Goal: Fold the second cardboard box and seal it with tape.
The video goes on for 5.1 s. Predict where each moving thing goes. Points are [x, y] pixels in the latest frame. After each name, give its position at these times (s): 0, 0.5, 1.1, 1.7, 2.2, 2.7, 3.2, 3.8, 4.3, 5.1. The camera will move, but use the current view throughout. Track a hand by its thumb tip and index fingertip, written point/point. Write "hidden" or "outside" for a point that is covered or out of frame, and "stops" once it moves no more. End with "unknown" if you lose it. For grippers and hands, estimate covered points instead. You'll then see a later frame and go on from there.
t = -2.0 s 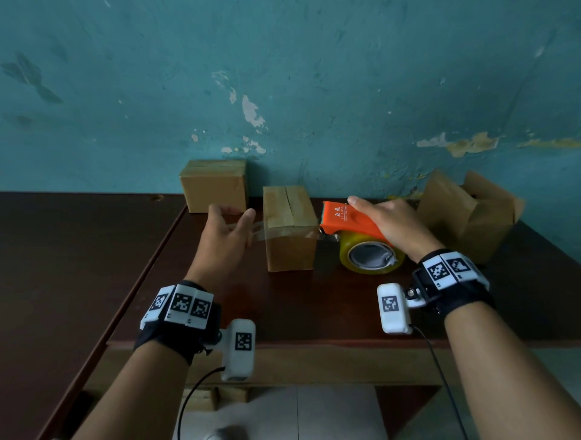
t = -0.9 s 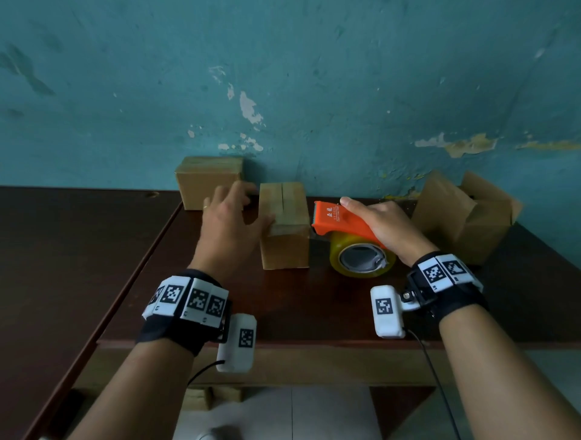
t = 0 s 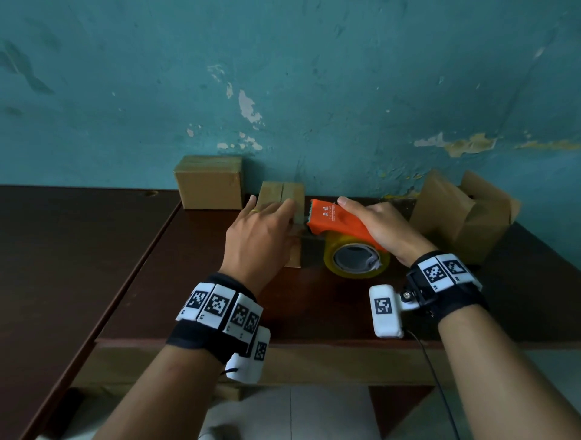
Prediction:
orange tape dispenser with tape roll: [348, 238] [349, 243] [367, 248] [361, 254] [345, 258] [346, 261] [355, 260] [346, 233] [339, 241] [349, 245]
left hand: [296, 233]/[287, 225] [281, 233]/[280, 221] [285, 234]/[285, 218] [282, 232]/[283, 219] [271, 234]/[283, 216] [271, 231]/[285, 215] [272, 229]/[286, 215] [278, 235]/[287, 213] [282, 237]/[286, 213] [262, 197]/[252, 208]
right hand: [341, 197]/[351, 232] [337, 200]/[352, 232] [348, 211]/[373, 239] [331, 221]/[364, 239] [313, 224]/[352, 241] [312, 224]/[348, 241] [325, 224]/[363, 239] [342, 224]/[359, 226] [335, 221]/[353, 224] [289, 202]/[303, 213]

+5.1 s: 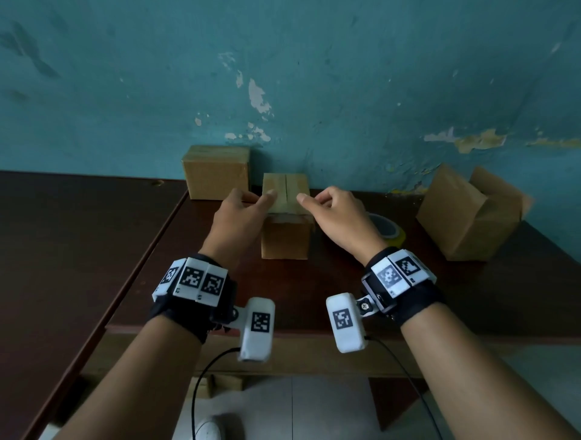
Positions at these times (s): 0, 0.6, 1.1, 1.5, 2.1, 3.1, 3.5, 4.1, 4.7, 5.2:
left hand: [274, 188]/[262, 199] [286, 204]/[268, 208] [270, 208]/[271, 211] [259, 215]/[270, 206] [264, 233]/[268, 208] [270, 205]/[272, 214] [270, 205]/[270, 211] [268, 223]/[278, 197] [275, 231]/[278, 198] [283, 231]/[279, 201]
right hand: [300, 193]/[314, 204] [288, 207]/[312, 203] [287, 206]/[310, 202] [290, 207]/[311, 203] [289, 207]/[311, 204] [322, 219]/[315, 210] [322, 235]/[316, 211] [321, 229]/[307, 197] [321, 229]/[311, 200] [312, 231]/[308, 199]

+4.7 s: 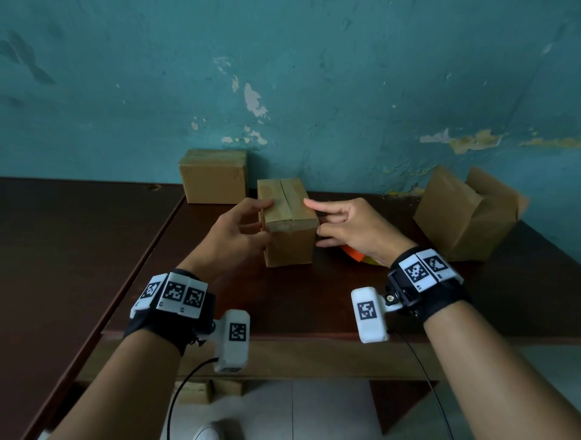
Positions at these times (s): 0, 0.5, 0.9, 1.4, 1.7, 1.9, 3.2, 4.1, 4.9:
left hand: [272, 234]/[275, 201] [279, 234]/[275, 203] [276, 230]/[276, 202] [276, 224]/[275, 203] [277, 225]/[275, 204] [279, 223]/[276, 203] [292, 206]/[276, 206] [286, 229]/[274, 209] [285, 229]/[275, 207]
right hand: [317, 231]/[308, 202] [308, 233]/[305, 201] [311, 227]/[306, 201] [311, 229]/[306, 202] [310, 226]/[305, 202] [310, 226]/[305, 202] [301, 211]/[303, 200] [305, 237]/[304, 202] [305, 233]/[303, 203]

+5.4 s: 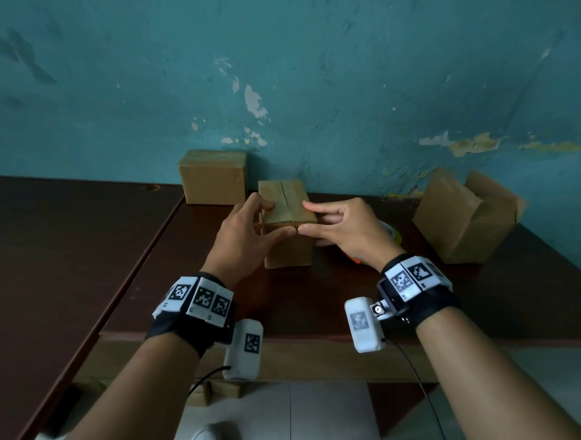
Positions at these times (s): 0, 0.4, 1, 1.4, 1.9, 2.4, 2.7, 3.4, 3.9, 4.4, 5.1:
small taped cardboard box: [287, 223] [287, 224] [288, 222] [285, 222] [270, 226] [273, 227] [276, 227] [273, 225] [250, 221] [216, 217] [209, 203]
left hand: [295, 229]/[275, 207] [277, 224]/[276, 211] [281, 220]/[281, 211] [278, 209]/[281, 210] [222, 208]/[226, 186] [229, 213]/[240, 189] [238, 217]/[243, 188] [235, 215]/[237, 190] [208, 212]/[208, 189] [166, 211]/[168, 190] [160, 216]/[155, 175]
right hand: [300, 230]/[303, 202] [311, 226]/[305, 204] [297, 214]/[299, 197] [273, 235]/[292, 197] [289, 234]/[284, 198] [303, 223]/[291, 191] [295, 222]/[290, 194] [295, 214]/[292, 193] [280, 211]/[270, 190] [239, 205]/[232, 188] [218, 203]/[216, 176]

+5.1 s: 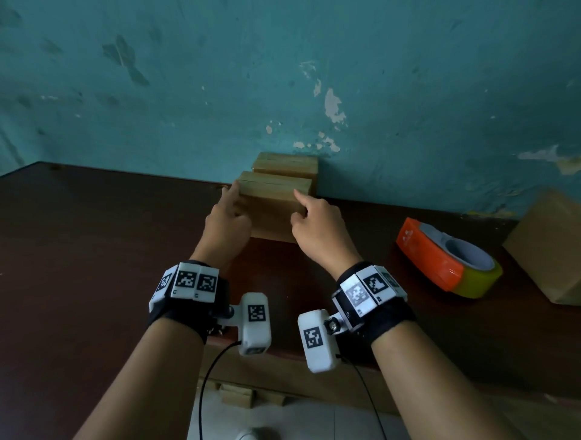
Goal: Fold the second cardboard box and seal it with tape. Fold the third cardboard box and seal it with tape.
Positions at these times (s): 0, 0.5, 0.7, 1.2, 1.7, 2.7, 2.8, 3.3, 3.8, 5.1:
small taped cardboard box: [274, 207] [274, 201] [274, 201] [265, 198] stops
small cardboard box with loose flaps: [552, 249] [552, 249] [552, 249] [552, 249] [552, 249] [552, 249] [552, 249] [561, 251] [557, 241] [386, 220]
left hand: [239, 219]/[235, 178] [253, 217]/[237, 172] [255, 216]/[238, 170] [271, 198]/[256, 152] [360, 204]/[351, 162] [524, 254]/[515, 209] [543, 261]/[533, 216] outside outside/[577, 229] [366, 224]/[338, 189]
right hand: [298, 212]/[296, 183] [296, 211]/[299, 175] [293, 209]/[299, 174] [319, 198]/[322, 166] [369, 205]/[371, 172] [570, 200]/[579, 173] outside outside outside [427, 222]/[438, 198]

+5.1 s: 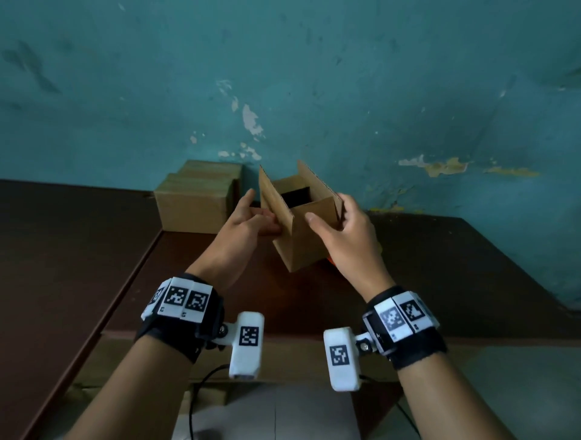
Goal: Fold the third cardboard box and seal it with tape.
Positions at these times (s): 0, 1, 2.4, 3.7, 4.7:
orange tape dispenser with tape roll: [348, 244] [348, 244] [348, 244] [348, 244] [354, 217]
small cardboard box with loose flaps: [300, 218] [269, 241] [276, 241] [276, 246] [280, 249]
left hand: [268, 219]/[248, 191] [239, 220]/[243, 218] [255, 212]/[235, 190] [252, 215]/[246, 219] [256, 217]/[250, 220]
right hand: [308, 213]/[321, 195] [313, 213]/[327, 214] [306, 222]/[315, 205] [320, 219]/[316, 207] [364, 209]/[361, 216]

